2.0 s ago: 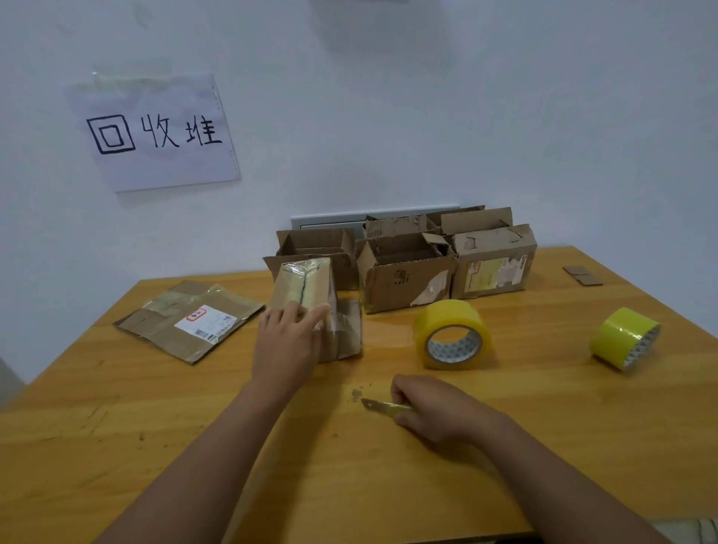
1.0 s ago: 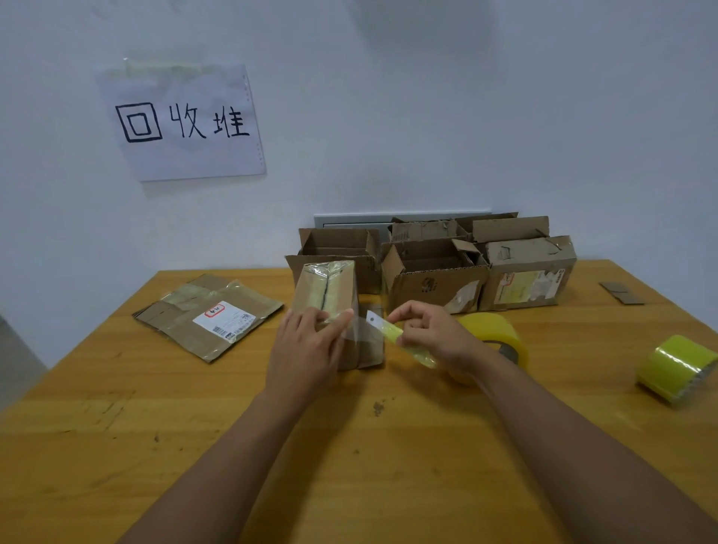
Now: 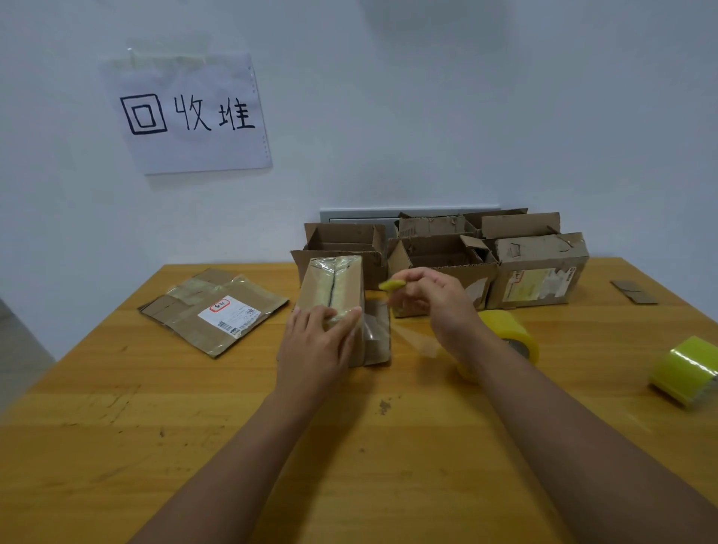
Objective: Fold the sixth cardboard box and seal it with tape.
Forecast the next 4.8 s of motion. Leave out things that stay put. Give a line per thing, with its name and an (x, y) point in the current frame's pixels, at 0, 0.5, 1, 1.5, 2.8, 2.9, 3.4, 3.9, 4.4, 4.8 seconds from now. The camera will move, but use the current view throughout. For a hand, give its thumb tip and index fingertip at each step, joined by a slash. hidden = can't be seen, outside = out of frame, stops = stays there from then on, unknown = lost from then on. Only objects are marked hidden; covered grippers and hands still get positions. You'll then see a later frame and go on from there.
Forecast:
yellow-handled utility blade: (396, 285) (422, 307) (408, 308) (386, 294) (382, 304) (381, 303) (397, 280) (403, 272) (414, 445) (415, 445)
right hand: (410, 288)/(391, 288) (415, 308)/(410, 301) (406, 312)/(396, 303) (393, 295)/(382, 298) (389, 296)/(381, 296) (388, 296)/(379, 295) (395, 283)/(387, 282) (406, 268)/(398, 267) (415, 433)/(398, 423) (380, 308)/(373, 314)

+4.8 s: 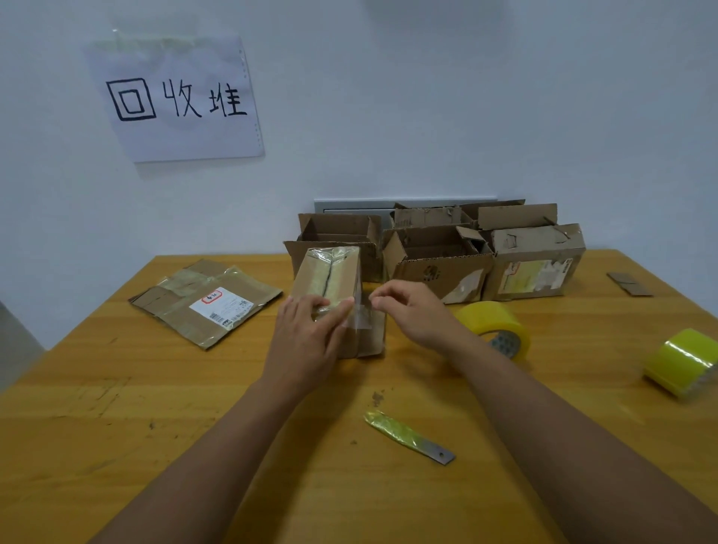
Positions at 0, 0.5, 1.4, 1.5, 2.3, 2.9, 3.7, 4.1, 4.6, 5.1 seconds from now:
small taped cardboard box: (330, 296) (330, 296) (328, 297) (327, 297) (325, 301) (317, 305) stops
large yellow packing tape roll: (495, 332) (495, 332) (485, 340) (492, 339) (476, 338) stops
left hand: (340, 320)/(344, 299) (339, 319)/(343, 299) (340, 323)/(345, 298) (339, 325)/(345, 298) (329, 333)/(330, 297) (314, 340)/(288, 296) (278, 316)/(289, 334) (276, 329)/(287, 333) (283, 328)/(295, 335) (292, 320)/(288, 345)
right hand: (373, 299)/(366, 305) (378, 320)/(385, 333) (375, 383)/(397, 373) (378, 381)/(398, 353) (344, 347)/(356, 297) (342, 351)/(354, 296) (353, 313)/(340, 345) (350, 323)/(345, 333) (342, 324)/(338, 331) (341, 314)/(343, 326)

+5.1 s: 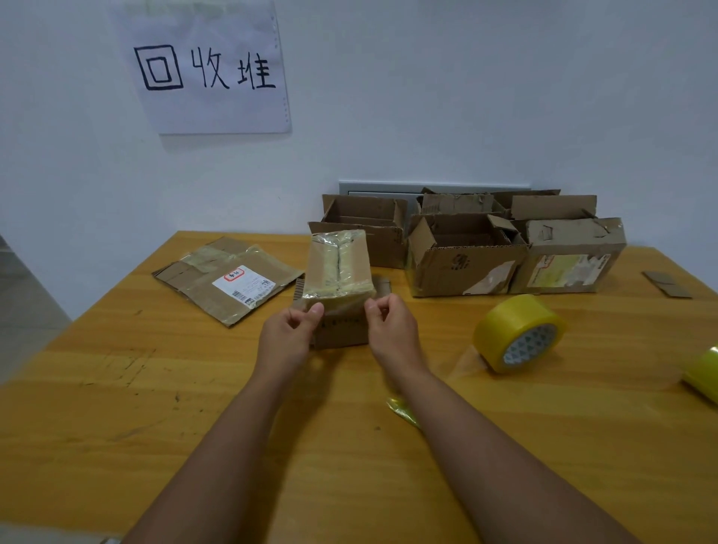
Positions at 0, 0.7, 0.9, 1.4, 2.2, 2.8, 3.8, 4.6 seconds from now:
small taped cardboard box: (340, 288) (339, 288) (339, 287) (338, 287) (338, 291) (340, 289) (354, 294) (325, 294)
left hand: (319, 302)/(314, 327) (319, 303)/(316, 324) (317, 306)/(312, 327) (316, 302)/(308, 282) (299, 312)/(307, 317) (318, 314)/(321, 295) (299, 317)/(308, 309) (301, 282)/(293, 258)
right hand: (368, 299)/(369, 311) (362, 305)/(369, 322) (361, 304)/(365, 321) (362, 303)/(356, 284) (337, 299)/(336, 301) (337, 304)/(338, 306) (384, 237)/(397, 214) (344, 297)/(357, 272)

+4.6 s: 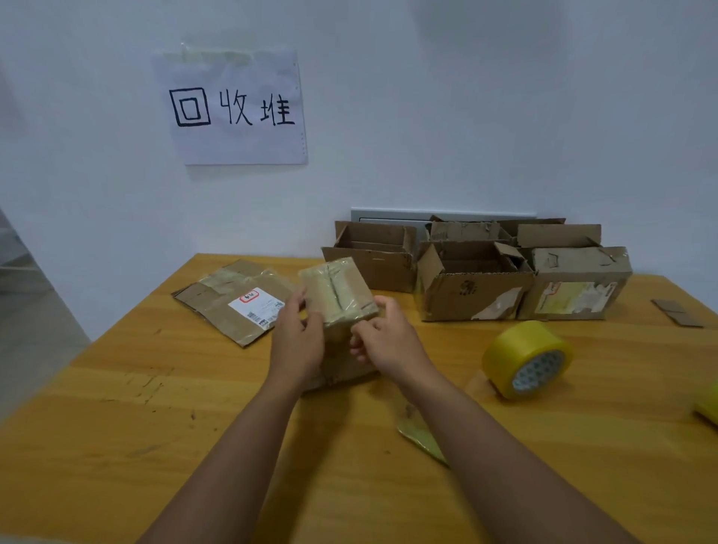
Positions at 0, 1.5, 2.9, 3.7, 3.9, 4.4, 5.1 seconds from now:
small taped cardboard box: (338, 317) (353, 315) stops
large yellow packing tape roll: (526, 359) (550, 354) (507, 353) (476, 318) (457, 322) (417, 325) (423, 340)
left hand: (315, 305)/(308, 282) (336, 322)/(336, 303) (412, 365)/(424, 365) (363, 311)/(366, 299) (344, 311)/(349, 308) (307, 309)/(304, 301) (315, 315)/(304, 299)
right hand: (356, 321)/(369, 296) (439, 336)/(435, 331) (472, 338)/(493, 331) (462, 291)/(476, 291) (443, 295)/(459, 294) (406, 298)/(424, 298) (401, 308)/(427, 317)

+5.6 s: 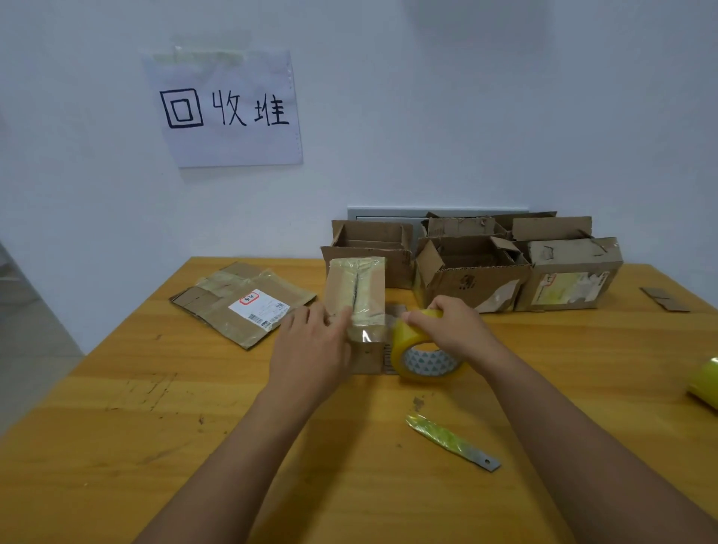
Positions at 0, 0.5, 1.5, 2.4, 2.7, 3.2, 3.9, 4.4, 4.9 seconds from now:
yellow-handled utility blade: (452, 443) (452, 443) (452, 443) (434, 413) (446, 321) (431, 315) (458, 296) (425, 295) (423, 301)
large yellow packing tape roll: (426, 344) (423, 346) (502, 348) (513, 343) stops
left hand: (338, 342)/(339, 321) (382, 347)/(374, 325) (380, 331)/(385, 316) (380, 333)/(385, 311) (379, 339)/(383, 324) (380, 335)/(383, 319) stops
right hand: (402, 312)/(428, 322) (431, 363)/(440, 317) (524, 352)/(526, 333) (447, 420)/(452, 420) (446, 310)/(451, 330) (428, 309)/(425, 312) (456, 290)/(461, 292) (420, 281)/(411, 294) (414, 289)/(406, 308)

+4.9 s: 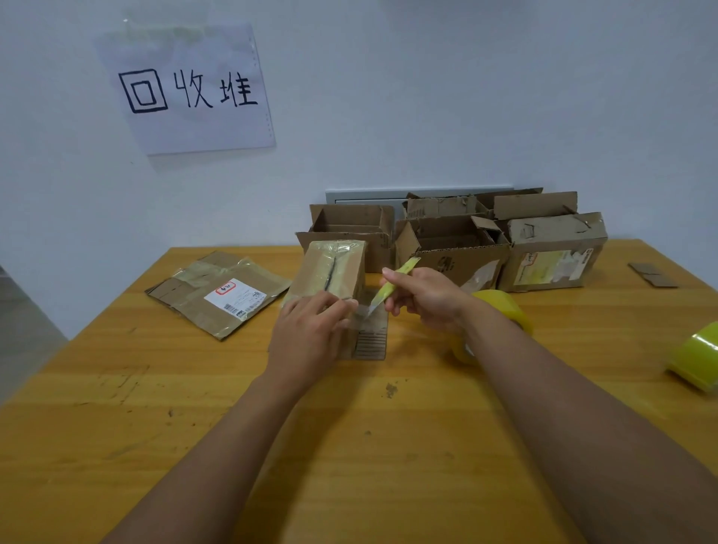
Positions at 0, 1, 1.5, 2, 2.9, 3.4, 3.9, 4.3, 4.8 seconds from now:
small taped cardboard box: (329, 294) (326, 294) (327, 294) (325, 295) (297, 294) (298, 294) (294, 296) (298, 305) (301, 305)
yellow-handled utility blade: (393, 285) (406, 272) (407, 280) (372, 440) stops
left hand: (344, 321)/(350, 305) (343, 321)/(348, 303) (341, 319)/(350, 300) (350, 321)/(352, 299) (317, 329)/(318, 300) (310, 336)/(279, 289) (282, 332)/(258, 294) (274, 325)/(263, 303) (288, 327)/(285, 316)
right hand: (382, 273)/(377, 293) (391, 270)/(391, 287) (401, 284)/(392, 283) (383, 426)/(362, 415) (348, 327)/(350, 286) (329, 335)/(333, 295) (334, 328)/(335, 297) (334, 321)/(332, 305) (317, 321)/(322, 311)

